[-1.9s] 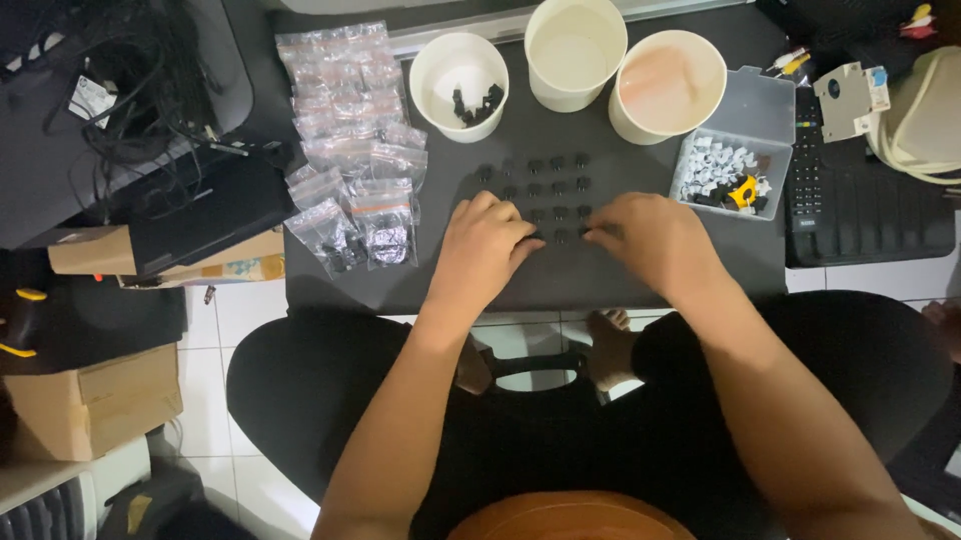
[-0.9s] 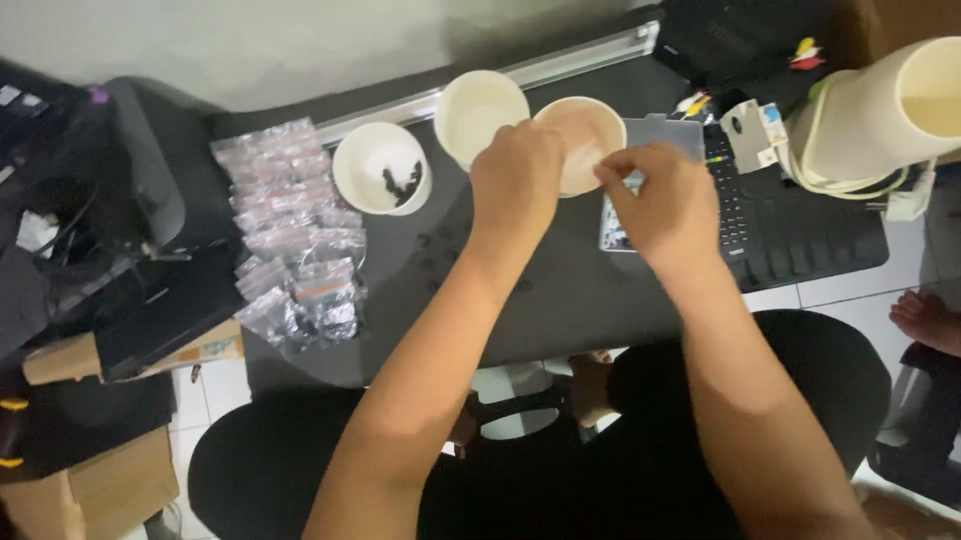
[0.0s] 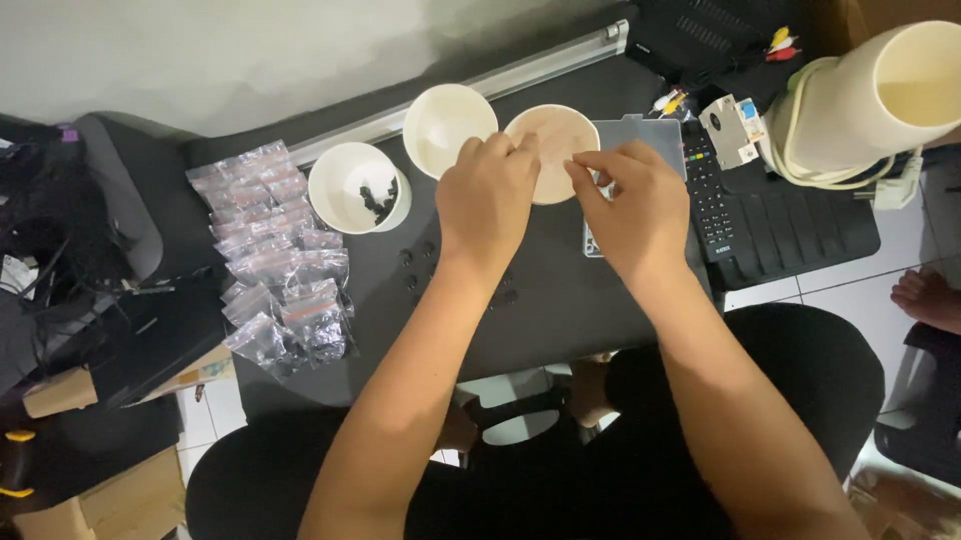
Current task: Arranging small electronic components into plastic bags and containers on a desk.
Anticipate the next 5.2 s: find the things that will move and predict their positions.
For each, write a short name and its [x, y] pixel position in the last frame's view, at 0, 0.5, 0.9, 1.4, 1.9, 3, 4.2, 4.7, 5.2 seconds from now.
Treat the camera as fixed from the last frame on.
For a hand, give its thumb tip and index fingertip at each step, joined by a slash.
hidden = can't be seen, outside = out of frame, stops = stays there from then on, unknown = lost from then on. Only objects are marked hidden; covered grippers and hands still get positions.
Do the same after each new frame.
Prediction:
small clear zip bag: [535, 147] [513, 204] [441, 342] [422, 341] [415, 326] [434, 322] [431, 291] [437, 289] [431, 316]
left hand: [533, 157]/[522, 169] [472, 225]/[476, 215] [419, 331]/[406, 303] [408, 323]/[417, 309] [444, 337]/[416, 303] [419, 310]/[417, 298] [439, 302]/[426, 280] [414, 303]/[403, 275] [416, 290]/[431, 295]
right hand: [572, 166]/[578, 161] [547, 228]/[551, 187] [453, 322]/[447, 309] [443, 308]/[436, 300] [438, 316]/[432, 291] [438, 305]/[434, 287] [448, 305]/[442, 282] [466, 290]/[465, 270] [456, 333]/[443, 309]

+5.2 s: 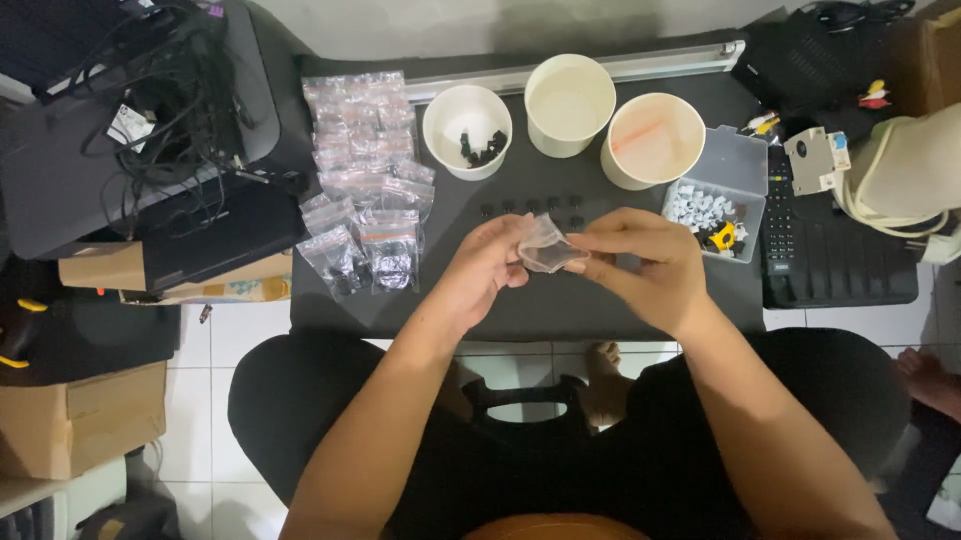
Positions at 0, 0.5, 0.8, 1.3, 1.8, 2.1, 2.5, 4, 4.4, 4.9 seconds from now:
small clear zip bag: [545, 246] [544, 259] [539, 259] [553, 241] [551, 241] [542, 226] [539, 236] [533, 227] stops
left hand: [533, 220]/[540, 231] [542, 227]/[553, 240] [535, 224]/[540, 218] [556, 261]/[545, 203] [555, 253]/[545, 222] [542, 240]/[533, 231] [552, 265]/[534, 210] [552, 256]/[532, 206] [551, 256]/[534, 209] [547, 249]/[531, 205]
right hand: [571, 263]/[570, 236] [567, 271]/[568, 244] [559, 275]/[563, 249] [575, 248]/[575, 222] [560, 251]/[560, 215] [563, 237]/[561, 227] [561, 242]/[564, 222] [585, 207]/[590, 195] [579, 216]/[577, 205] [579, 226]/[582, 215]

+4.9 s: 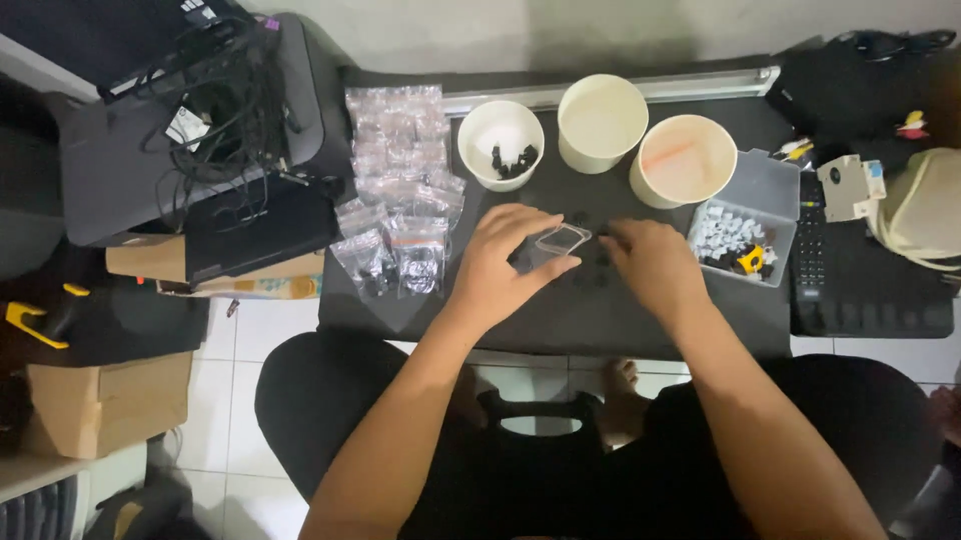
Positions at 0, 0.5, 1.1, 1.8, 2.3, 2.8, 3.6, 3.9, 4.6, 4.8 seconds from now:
small clear zip bag: [556, 243] [557, 240] [556, 243] [535, 227] [529, 231] [526, 229] [528, 224] [541, 224] [535, 226] [528, 230]
small black component: [604, 237] [602, 232] [583, 230] hidden hidden hidden hidden hidden hidden hidden
small black component: [604, 260] [604, 260] [604, 260] [604, 260] [601, 265] [600, 265] [593, 263] [594, 230] [607, 219] [606, 219]
left hand: [574, 261]/[560, 218] [571, 261]/[560, 217] [570, 260]/[564, 218] [538, 226]/[519, 173] [501, 205]/[535, 184] [486, 197]/[540, 188] [503, 201]/[541, 191] [546, 231]/[544, 193] [517, 208]/[545, 194] [500, 201]/[546, 195]
right hand: [604, 241]/[608, 230] [608, 236]/[610, 224] [591, 243]/[592, 226] [607, 266]/[606, 260] [606, 273]/[605, 261] [604, 272]/[605, 262] [601, 267]/[597, 257] [600, 242]/[596, 226] [615, 229]/[612, 213] [614, 229]/[610, 215]

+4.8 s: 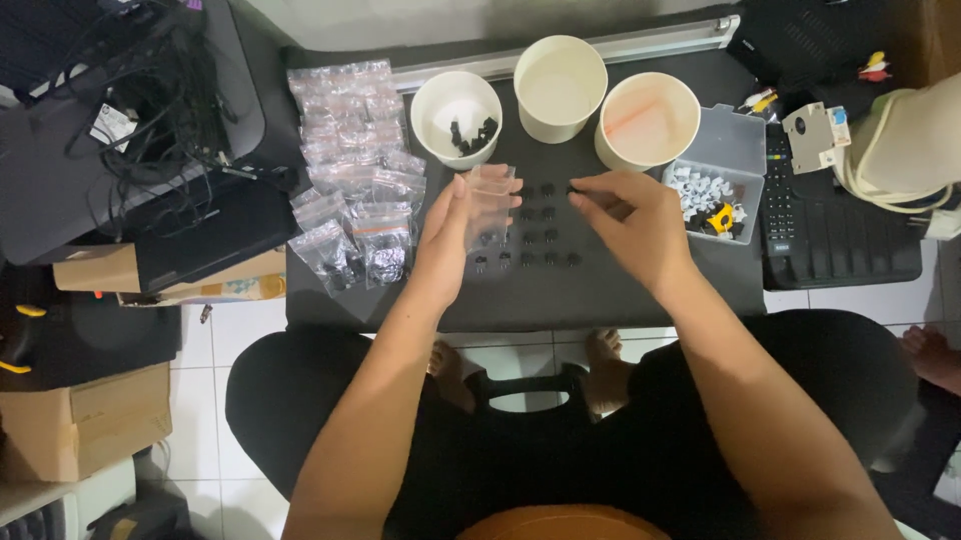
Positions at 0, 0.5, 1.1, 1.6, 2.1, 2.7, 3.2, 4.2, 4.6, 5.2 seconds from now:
small clear zip bag: [490, 207] [485, 204] [485, 206] [503, 199] [513, 219] [528, 235] [524, 287] [487, 284] [484, 262] [503, 219]
small black component: [571, 189] [569, 207] [570, 229] stops
small black component: [548, 189] [548, 189] [548, 189] [548, 189] [551, 189] [545, 215] hidden hidden hidden hidden
left hand: [456, 178]/[506, 168] [442, 175]/[502, 167] [446, 178]/[503, 172] [486, 195]/[512, 177] [535, 245]/[497, 171] [551, 259]/[530, 203] [545, 317]/[515, 255] [501, 302]/[485, 239] [500, 283]/[489, 232] [518, 235]/[510, 188]
right hand: [580, 198]/[575, 184] [583, 212]/[575, 201] [581, 228]/[575, 222] [567, 198]/[566, 188] [563, 190]/[560, 182] [555, 223]/[554, 209] [585, 240]/[584, 227] [553, 249]/[550, 238] [553, 228]/[552, 212] [553, 212]/[554, 198]

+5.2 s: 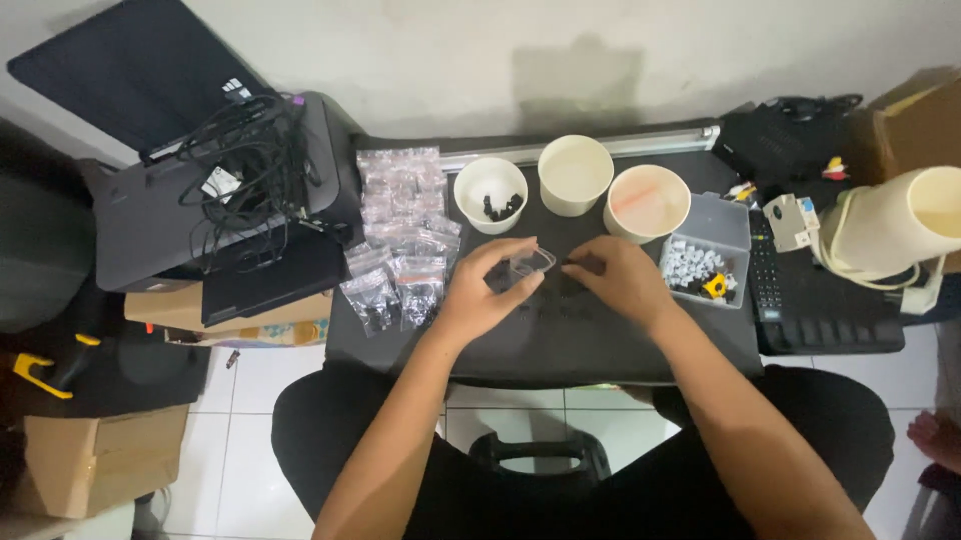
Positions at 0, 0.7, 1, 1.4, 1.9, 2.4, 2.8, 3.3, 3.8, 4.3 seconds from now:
small clear zip bag: [530, 266] [546, 284] [541, 281] [522, 266] [500, 258] [513, 263] [522, 272] stops
left hand: [541, 279]/[537, 242] [557, 302]/[545, 250] [556, 302]/[544, 245] [538, 285]/[518, 236] [513, 276]/[489, 232] [526, 284]/[510, 240] [535, 292]/[519, 246] [543, 298]/[525, 246] [533, 287]/[515, 240] [537, 289]/[521, 244]
right hand: [569, 268]/[570, 257] [579, 266]/[581, 249] [569, 278]/[564, 257] [580, 258]/[575, 248] [564, 259]/[562, 252] [547, 252]/[548, 246] [555, 244]/[556, 236] [556, 262]/[559, 251] [568, 250]/[567, 247] [556, 279]/[553, 271]

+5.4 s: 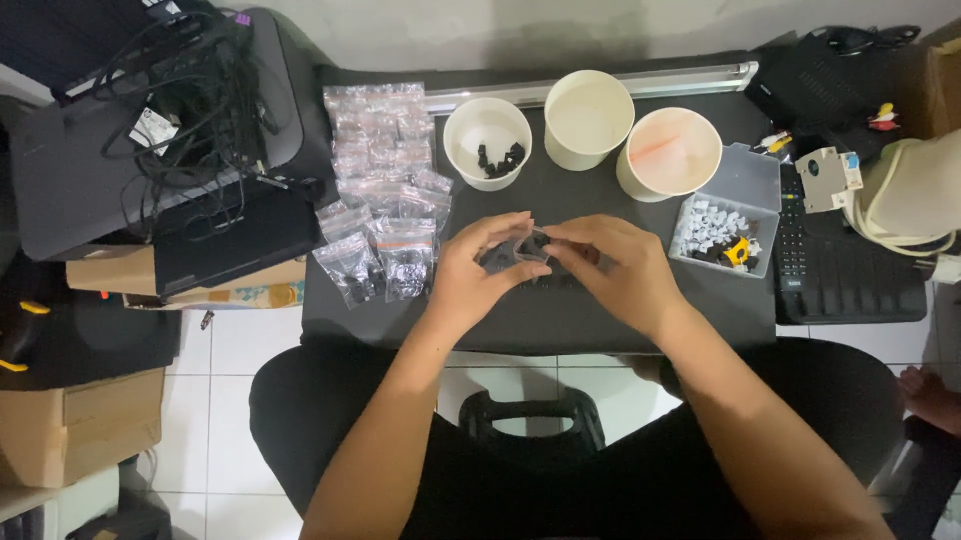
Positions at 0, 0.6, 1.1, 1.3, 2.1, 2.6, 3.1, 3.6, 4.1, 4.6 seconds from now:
small clear zip bag: [521, 249] [481, 223] [489, 219] [506, 236] [514, 260] [493, 245] [494, 242] [494, 243] [496, 252] [487, 242]
small black component: hidden hidden [527, 210] [546, 204] [527, 241] hidden hidden hidden hidden hidden
small black component: hidden hidden hidden hidden hidden hidden [523, 238] [547, 209] [515, 237] hidden
left hand: [547, 270]/[529, 215] [499, 234]/[474, 186] [506, 236]/[479, 190] [521, 255]/[497, 206] [533, 280]/[512, 232] [509, 264]/[484, 220] [508, 264]/[482, 222] [508, 267]/[482, 217] [517, 272]/[493, 219] [505, 261]/[475, 214]
right hand: [553, 247]/[543, 229] [537, 209]/[533, 201] [528, 212]/[527, 199] [548, 213]/[546, 196] [537, 249]/[528, 232] [537, 230]/[535, 222] [528, 243]/[529, 238] [554, 212]/[554, 204] [528, 238]/[522, 227] [535, 214]/[535, 207]

